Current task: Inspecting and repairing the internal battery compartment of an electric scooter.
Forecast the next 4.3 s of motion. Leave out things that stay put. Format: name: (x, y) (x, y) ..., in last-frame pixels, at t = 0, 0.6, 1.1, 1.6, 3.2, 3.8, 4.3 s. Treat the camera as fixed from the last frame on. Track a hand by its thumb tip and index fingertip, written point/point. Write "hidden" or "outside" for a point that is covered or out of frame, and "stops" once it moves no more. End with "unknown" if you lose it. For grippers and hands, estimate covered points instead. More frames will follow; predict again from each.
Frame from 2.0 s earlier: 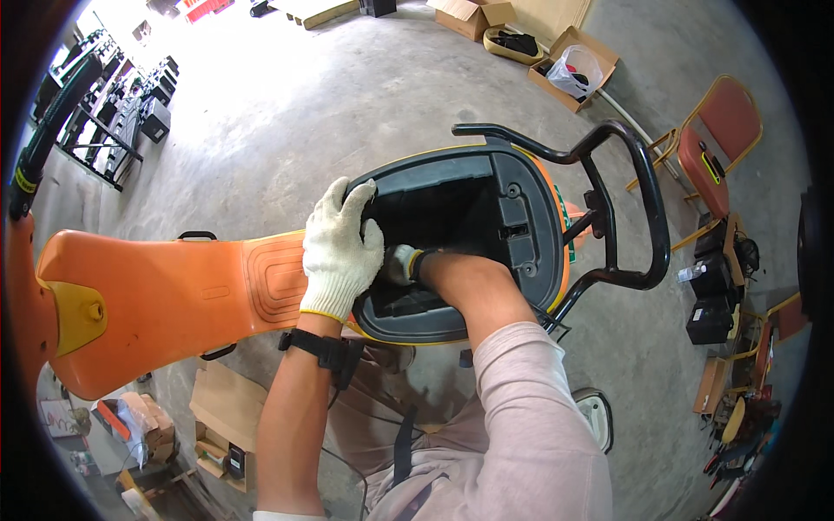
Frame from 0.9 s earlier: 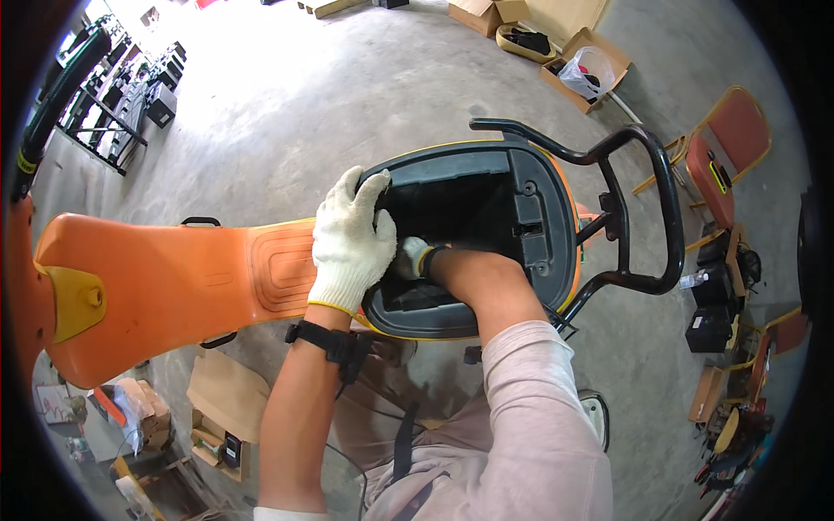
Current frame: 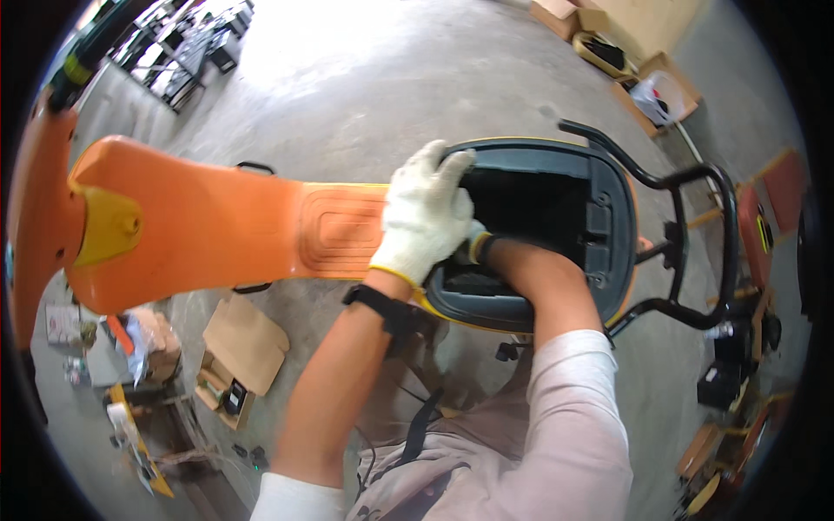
right hand: (451, 250)/(448, 246) (445, 245)/(439, 240) (441, 241)/(433, 235) (442, 247)/(436, 242) stops

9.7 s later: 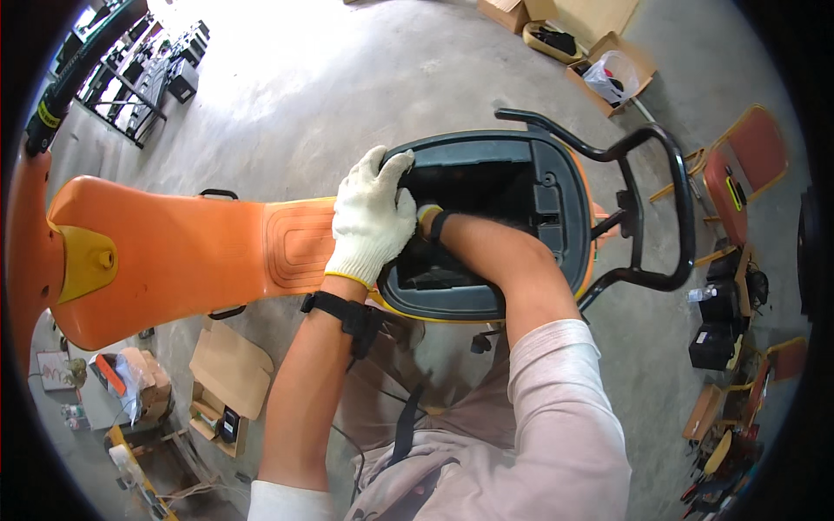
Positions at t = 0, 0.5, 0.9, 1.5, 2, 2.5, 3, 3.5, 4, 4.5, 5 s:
small metal wrench: hidden (443, 201) (619, 411) (610, 391) (599, 366) hidden hidden hidden (568, 254) (570, 256) (575, 273)
left hand: (399, 192)/(405, 157) (395, 186)/(405, 153) (382, 173)/(390, 147) (376, 188)/(372, 157) (397, 239)/(359, 188) (403, 237)/(357, 194) (402, 238)/(360, 197) (403, 242)/(360, 204) (385, 207)/(365, 240) (384, 209)/(370, 242) (391, 345)/(377, 345)
right hand: (405, 238)/(399, 232) (462, 229)/(475, 217) (612, 413)/(601, 419) (557, 442)/(549, 446) (593, 364)/(584, 363) (566, 259)/(590, 235) (570, 250)/(588, 224) (569, 246)/(588, 217) (570, 257)/(590, 227) (576, 257)/(595, 226) (580, 271)/(595, 239)

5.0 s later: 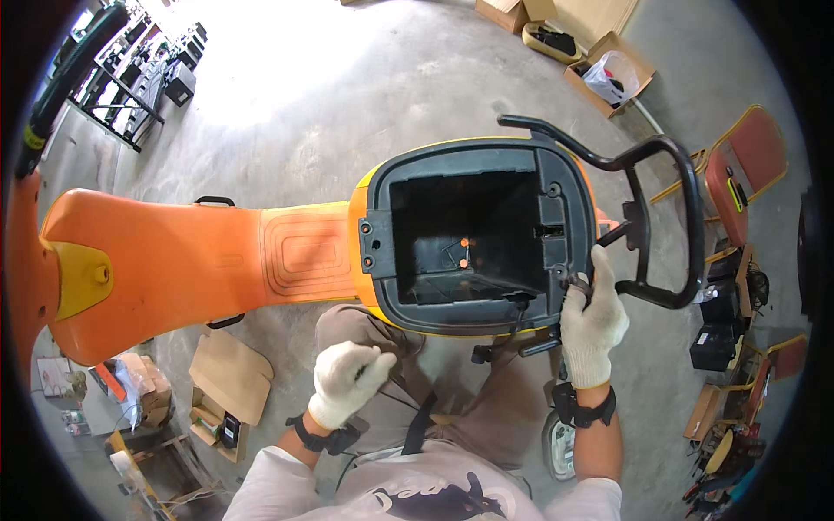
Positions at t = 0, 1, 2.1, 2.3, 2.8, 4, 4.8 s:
dark gray plastic storage bucket: (472, 237) (467, 216) (539, 159) (562, 236) (540, 345) (579, 356) (552, 357)
small metal wrench: (579, 284) (582, 280) (684, 412) (721, 441) (659, 474) (610, 510) (564, 507)
black cable with blue connector: (481, 354) (481, 354) (481, 354) (481, 354) (481, 354) (610, 372) hidden
left hand: (392, 359)/(378, 359) (463, 336)/(442, 290) (433, 417)/(482, 414) (468, 493)/(481, 518) (393, 495)/(343, 440) outside/(414, 492) outside/(384, 486)
right hand: (584, 282)/(599, 250) (582, 275)/(602, 250) (757, 335)/(738, 321) (726, 413)/(707, 406) (661, 452)/(647, 445) (596, 505)/(620, 463) (569, 498)/(556, 467)

